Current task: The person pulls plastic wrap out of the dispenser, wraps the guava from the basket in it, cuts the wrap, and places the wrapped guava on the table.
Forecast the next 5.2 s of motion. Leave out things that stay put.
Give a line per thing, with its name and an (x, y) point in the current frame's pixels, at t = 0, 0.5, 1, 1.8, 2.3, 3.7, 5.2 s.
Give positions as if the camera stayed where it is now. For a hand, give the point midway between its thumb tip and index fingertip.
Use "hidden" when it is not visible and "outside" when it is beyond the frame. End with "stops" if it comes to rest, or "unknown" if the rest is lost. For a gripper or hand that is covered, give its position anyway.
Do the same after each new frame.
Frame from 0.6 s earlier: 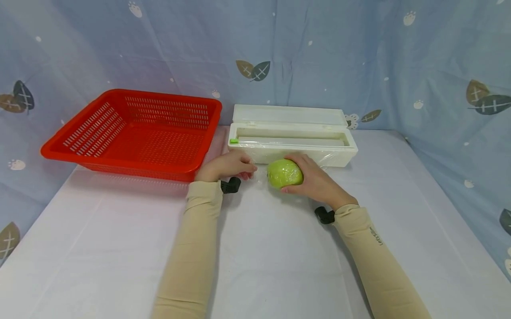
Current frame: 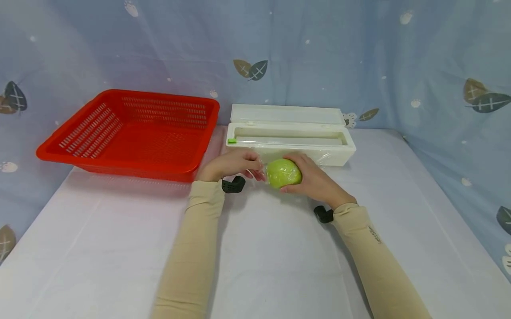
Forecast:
clear plastic wrap sheet: (279, 170) (283, 170) (281, 170) (282, 169) (287, 166) (288, 174) (292, 166)
left hand: (260, 171) (272, 174) (265, 174) (272, 177) (280, 179) unknown
right hand: (281, 174) (281, 174) (281, 175) (280, 175) (281, 170) (262, 155) (304, 177)

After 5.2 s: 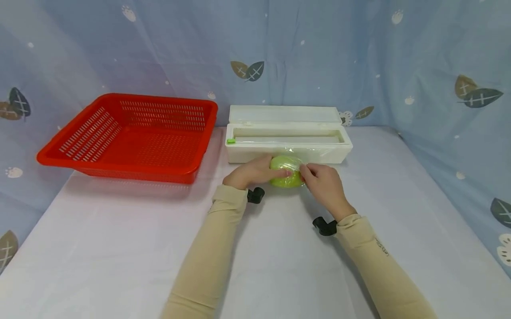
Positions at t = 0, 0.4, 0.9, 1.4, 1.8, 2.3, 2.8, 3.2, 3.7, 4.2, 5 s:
right hand: (302, 175) (300, 177) (297, 177) (299, 179) (299, 181) (304, 178) (325, 163) (323, 161) (321, 161) (315, 159) (305, 156)

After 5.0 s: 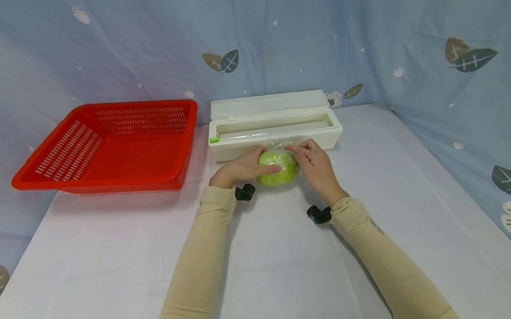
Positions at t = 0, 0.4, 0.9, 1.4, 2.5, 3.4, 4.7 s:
left hand: (274, 161) (278, 160) (284, 158) (286, 155) (286, 160) (291, 158) (283, 160)
right hand: (290, 147) (300, 149) (307, 147) (292, 154) (278, 158) (286, 150) (288, 152)

